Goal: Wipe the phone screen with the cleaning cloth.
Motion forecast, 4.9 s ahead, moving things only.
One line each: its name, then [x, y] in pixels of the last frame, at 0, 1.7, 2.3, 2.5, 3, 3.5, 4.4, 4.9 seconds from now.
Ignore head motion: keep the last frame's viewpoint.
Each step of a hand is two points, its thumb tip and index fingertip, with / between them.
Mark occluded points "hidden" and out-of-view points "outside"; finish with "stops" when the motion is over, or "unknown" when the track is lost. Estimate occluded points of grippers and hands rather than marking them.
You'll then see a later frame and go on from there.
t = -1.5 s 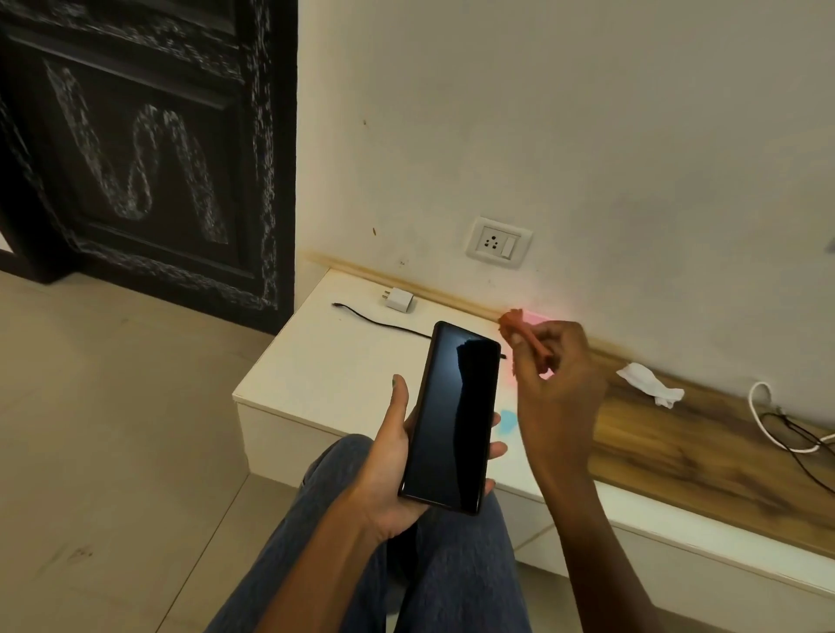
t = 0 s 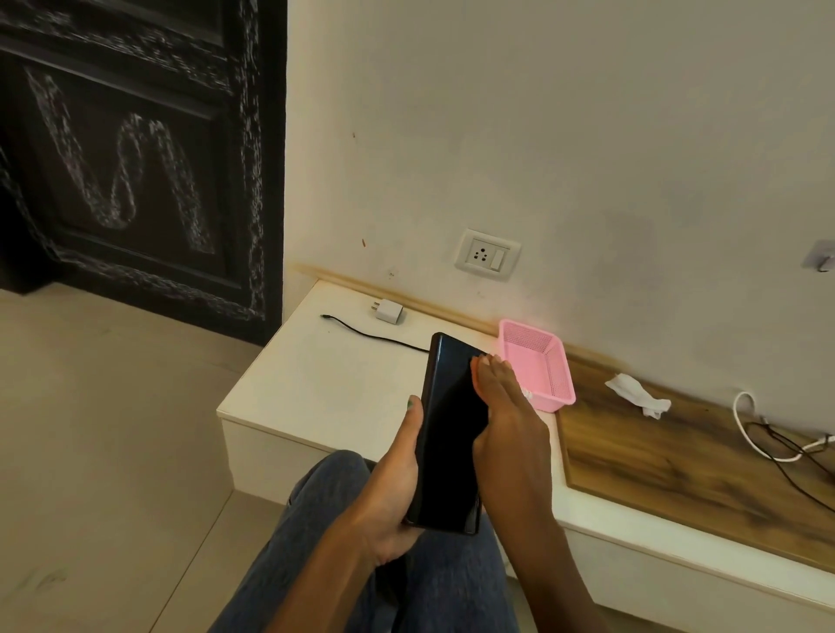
black smartphone: [450, 433] [433, 445] [432, 442] [439, 436] [434, 432] [439, 430] [408, 422] [406, 422]
orange cleaning cloth: [475, 375] [416, 401] [438, 415] [446, 385] [446, 436] [455, 377] [424, 469] [426, 409]
left hand: [419, 402]/[468, 422] [402, 398]/[468, 411] [394, 398]/[475, 422] [395, 395]/[466, 412] [383, 391]/[459, 410] [395, 392]/[455, 407] [372, 392]/[441, 414] [373, 391]/[430, 409]
right hand: [493, 432]/[482, 359] [437, 445]/[421, 385] [431, 496]/[437, 420] [453, 458]/[453, 387] [473, 514]/[453, 434] [479, 442]/[463, 366] [468, 524]/[440, 449] [452, 486]/[432, 403]

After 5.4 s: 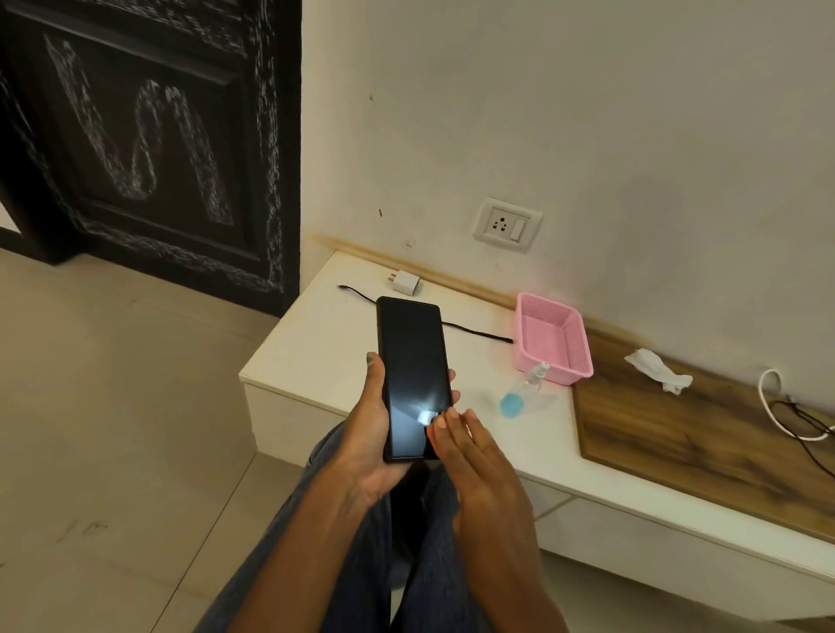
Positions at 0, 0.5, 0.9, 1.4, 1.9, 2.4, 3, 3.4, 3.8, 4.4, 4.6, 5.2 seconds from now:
black smartphone: [415, 378] [418, 383] [425, 379] [422, 388] [425, 373] [423, 388] [412, 395] [418, 392] [416, 390] [441, 398] [449, 404] [423, 407]
orange cleaning cloth: [431, 432] [420, 447] [421, 396] [394, 459] [404, 396] [402, 414] [400, 439] [398, 459] [436, 441] [460, 348] [464, 338] [417, 390]
left hand: [375, 353]/[448, 374] [377, 357]/[445, 373] [390, 359]/[457, 384] [383, 363]/[444, 383] [396, 364]/[452, 388] [388, 367]/[447, 389] [395, 367]/[446, 374] [376, 368]/[443, 385] [377, 368]/[446, 378] [411, 371]/[463, 381] [421, 373]/[472, 387] [407, 369]/[464, 390]
right hand: [480, 478]/[447, 411] [466, 491]/[436, 428] [448, 441]/[433, 394] [417, 478]/[408, 421] [394, 465]/[400, 444] [413, 478]/[398, 430] [383, 453]/[382, 420] [424, 466]/[401, 441] [465, 489]/[441, 433] [479, 382]/[466, 321] [482, 368]/[472, 306] [439, 438]/[420, 387]

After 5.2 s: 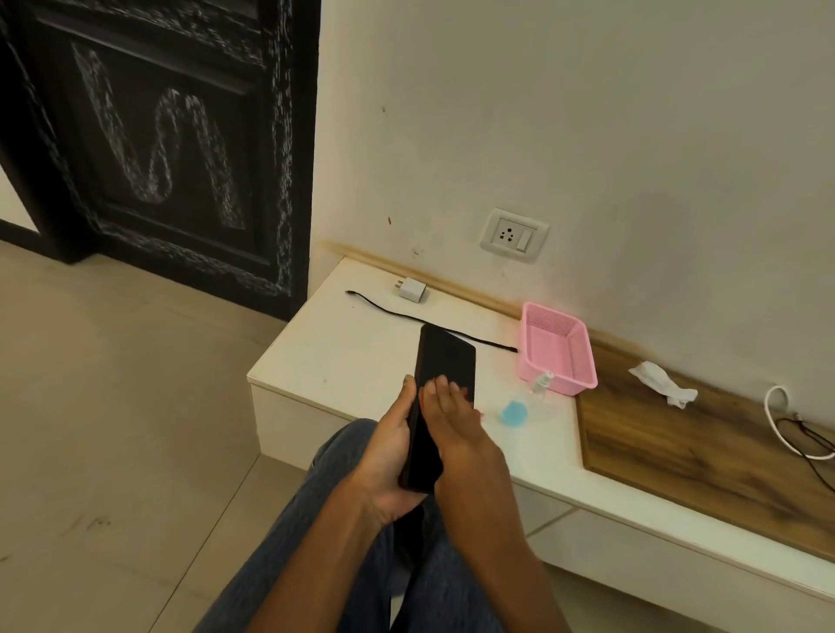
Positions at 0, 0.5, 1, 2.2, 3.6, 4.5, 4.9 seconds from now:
black smartphone: [428, 411] [425, 396] [429, 398] [433, 391] [446, 382] [397, 366] [396, 363]
orange cleaning cloth: [423, 394] [412, 467] [450, 379] [487, 453] [482, 397] [427, 364] [423, 366]
left hand: [414, 374]/[469, 396] [392, 372]/[455, 393] [400, 367]/[453, 382] [400, 366]/[452, 371] [405, 340]/[437, 360] [377, 327]/[376, 337] [379, 319]/[397, 336]
right hand: [444, 442]/[426, 392] [444, 484]/[419, 448] [476, 447]/[457, 375] [488, 441]/[474, 429] [475, 410]/[469, 391] [421, 365]/[419, 360] [416, 371]/[415, 360]

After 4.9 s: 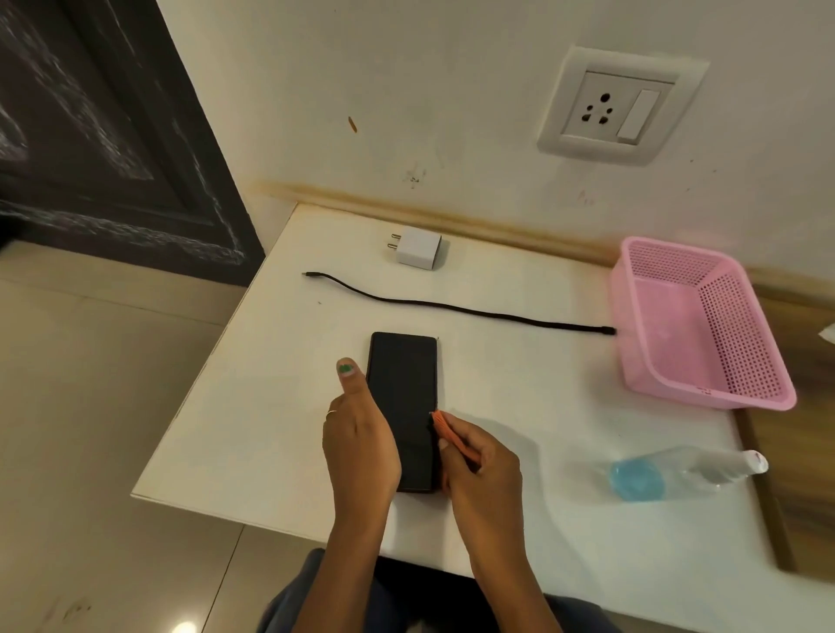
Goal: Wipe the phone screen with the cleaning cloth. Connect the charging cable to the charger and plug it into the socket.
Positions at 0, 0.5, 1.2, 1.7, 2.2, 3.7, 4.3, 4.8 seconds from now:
orange cleaning cloth: [451, 439] [442, 434] [522, 392] [539, 424] [532, 426] [421, 485] stops
white charger adapter: [417, 247] [417, 247] [417, 247] [417, 247] [417, 247] [405, 270] [326, 370] [332, 378]
left hand: [344, 365]/[393, 377] [326, 366]/[370, 392] [528, 403]/[504, 375] [498, 414]/[486, 405] [433, 398]/[434, 370] [347, 387]/[318, 347] [351, 385]/[300, 331] [342, 379]/[312, 338]
right hand: [441, 431]/[437, 405] [442, 422]/[439, 403] [537, 400]/[530, 372] [554, 428]/[556, 387] [500, 440]/[505, 408] [384, 289]/[421, 259] [298, 397]/[328, 338] [332, 310]/[331, 288]

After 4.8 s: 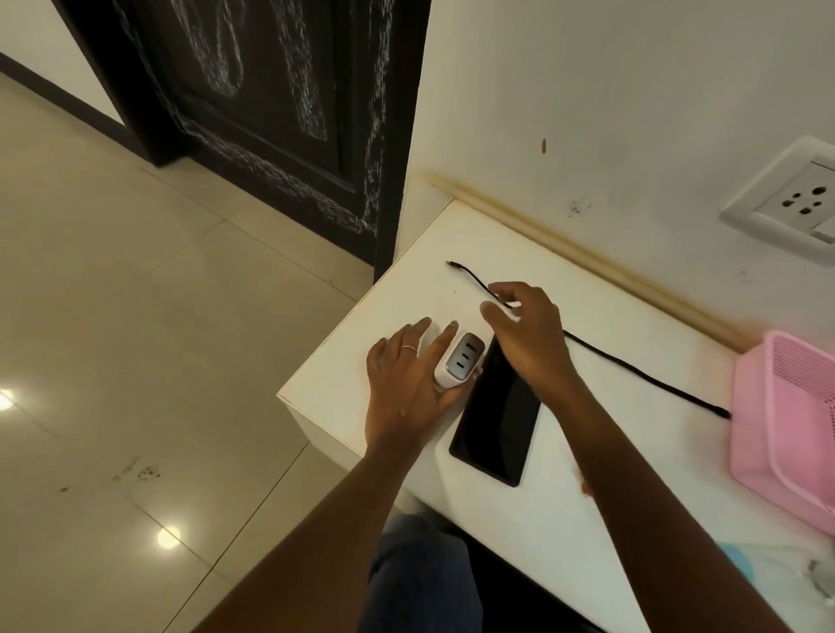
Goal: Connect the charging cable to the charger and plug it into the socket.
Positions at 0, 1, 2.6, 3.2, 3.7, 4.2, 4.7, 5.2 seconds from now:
black charging cable: [584, 345] [586, 364] [596, 455] [615, 447] [623, 421] [624, 374] [613, 369] [600, 363]
left hand: [475, 364]/[451, 320] [473, 364]/[450, 331] [472, 371]/[448, 322] [464, 374]/[447, 318] [460, 376]/[448, 324] stops
right hand: [486, 302]/[488, 283] [484, 301]/[497, 289] [483, 376]/[491, 363] [493, 385]/[502, 381] [501, 377]/[502, 377] [557, 452]/[595, 445] unknown

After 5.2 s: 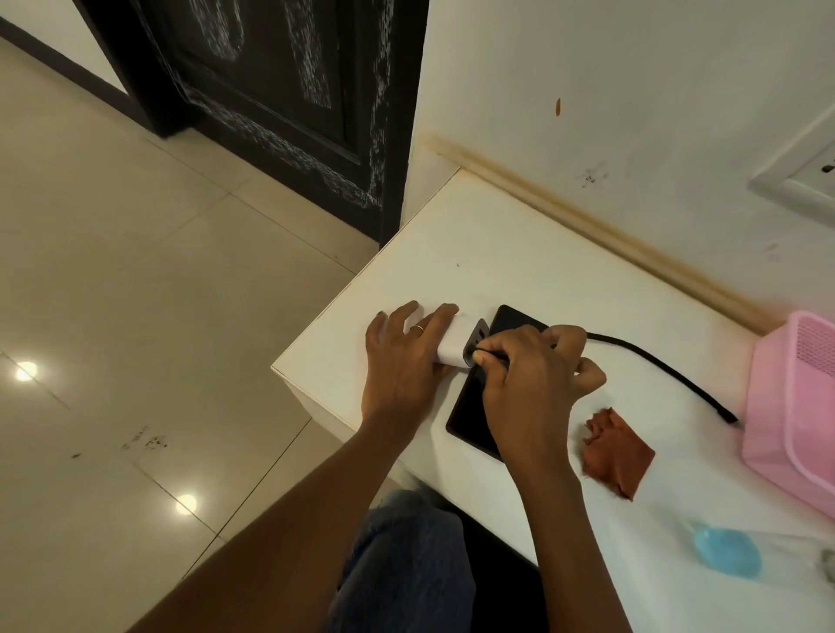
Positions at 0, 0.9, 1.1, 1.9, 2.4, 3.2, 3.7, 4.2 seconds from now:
white charger adapter: [462, 339] [468, 349] [509, 340] outside [833, 204] outside outside outside
black charging cable: [608, 339] [613, 344] [620, 340] hidden hidden [759, 390] [813, 269] outside
left hand: [455, 356]/[444, 307] [471, 342]/[446, 281] [465, 337]/[430, 284] [467, 331]/[428, 315] [474, 330]/[428, 326] [471, 332]/[428, 323] stops
right hand: [484, 362]/[480, 357] [457, 373]/[498, 335] [489, 362]/[538, 331] [794, 195]/outside [791, 195]/outside [808, 169]/outside [781, 238]/outside outside

